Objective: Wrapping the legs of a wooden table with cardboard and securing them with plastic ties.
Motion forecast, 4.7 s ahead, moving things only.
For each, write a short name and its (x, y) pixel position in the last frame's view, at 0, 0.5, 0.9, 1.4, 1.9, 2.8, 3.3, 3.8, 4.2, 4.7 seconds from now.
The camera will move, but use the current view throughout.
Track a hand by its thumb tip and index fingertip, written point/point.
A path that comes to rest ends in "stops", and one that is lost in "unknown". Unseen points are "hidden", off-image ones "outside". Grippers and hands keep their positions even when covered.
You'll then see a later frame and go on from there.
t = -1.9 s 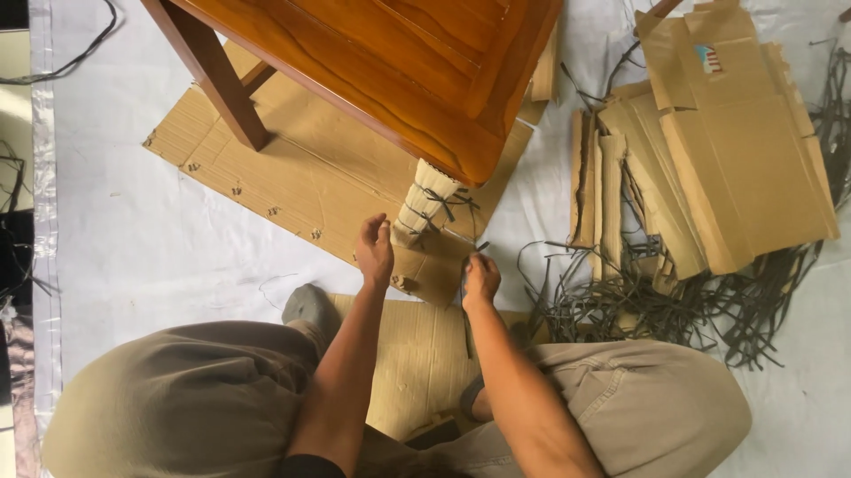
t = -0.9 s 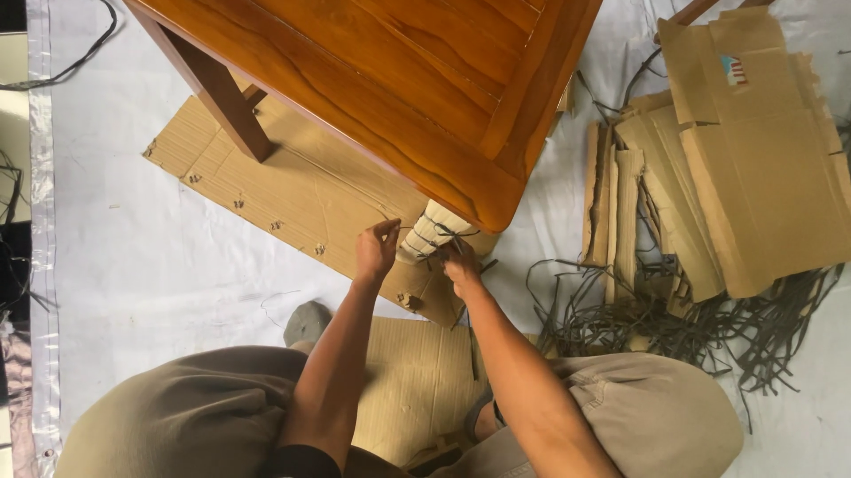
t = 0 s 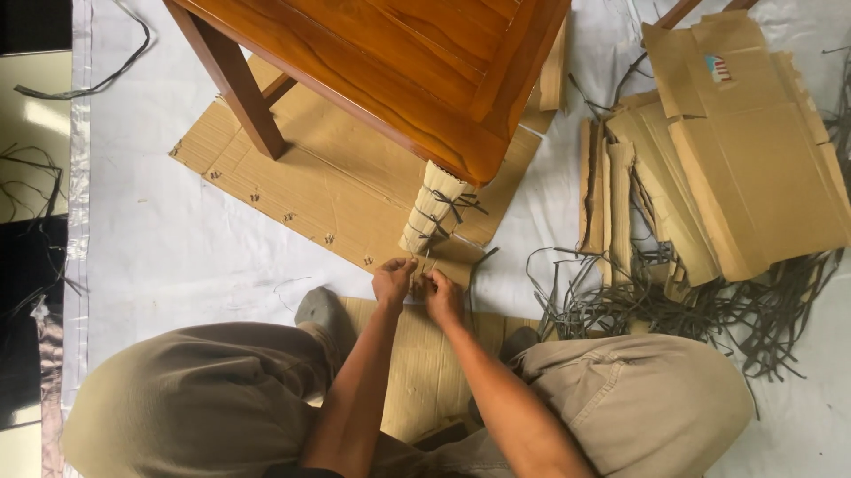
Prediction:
left hand: (415, 262)/(412, 266) (423, 270)/(420, 272) (423, 271)/(421, 274) (426, 276)/(424, 278) (416, 280)/(415, 272) (411, 252)/(414, 257) (410, 249)/(416, 258) (415, 276)/(412, 274) (406, 265)/(403, 268) (395, 257)/(395, 260)
right hand: (422, 280)/(422, 281) (420, 287)/(421, 288) (425, 270)/(422, 265) (423, 268)/(419, 261) (425, 269)/(419, 262) (426, 269)/(424, 267) (425, 269)/(423, 264) (424, 277)/(416, 270) (438, 266)/(437, 267) (444, 261)/(448, 259)

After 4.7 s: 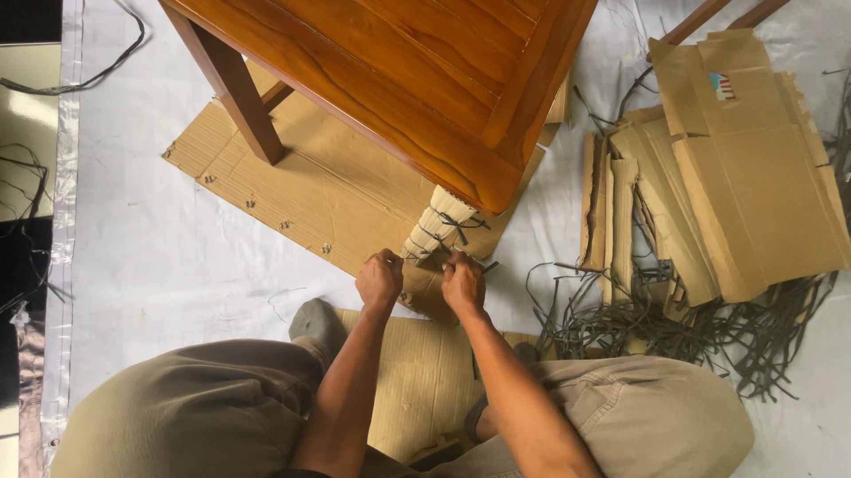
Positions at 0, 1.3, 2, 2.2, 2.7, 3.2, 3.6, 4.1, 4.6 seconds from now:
left hand: (397, 262)/(396, 265) (414, 280)/(419, 274) (421, 275)/(419, 276) (392, 251)/(412, 257) (419, 264)/(417, 269) (420, 264)/(419, 271) (416, 261)/(421, 270) (415, 268)/(419, 261) (408, 259)/(410, 258)
right hand: (446, 265)/(449, 264) (424, 277)/(423, 265) (426, 272)/(423, 267) (424, 270)/(423, 266) (425, 271)/(426, 270) (428, 268)/(426, 263) (424, 271)/(422, 261) (423, 271)/(423, 264) (433, 264)/(438, 261)

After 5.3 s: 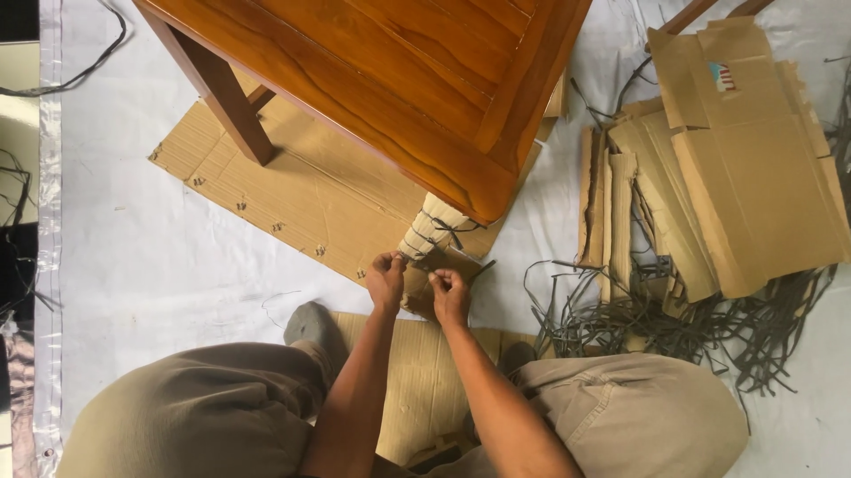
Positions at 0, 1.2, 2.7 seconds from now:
black plastic tie: (414, 262) (414, 260) (412, 280)
left hand: (399, 257)/(401, 257) (404, 255)/(400, 253) (350, 160)/(361, 146)
right hand: (431, 275)/(436, 274) (430, 292)/(430, 292) (484, 191)/(526, 152)

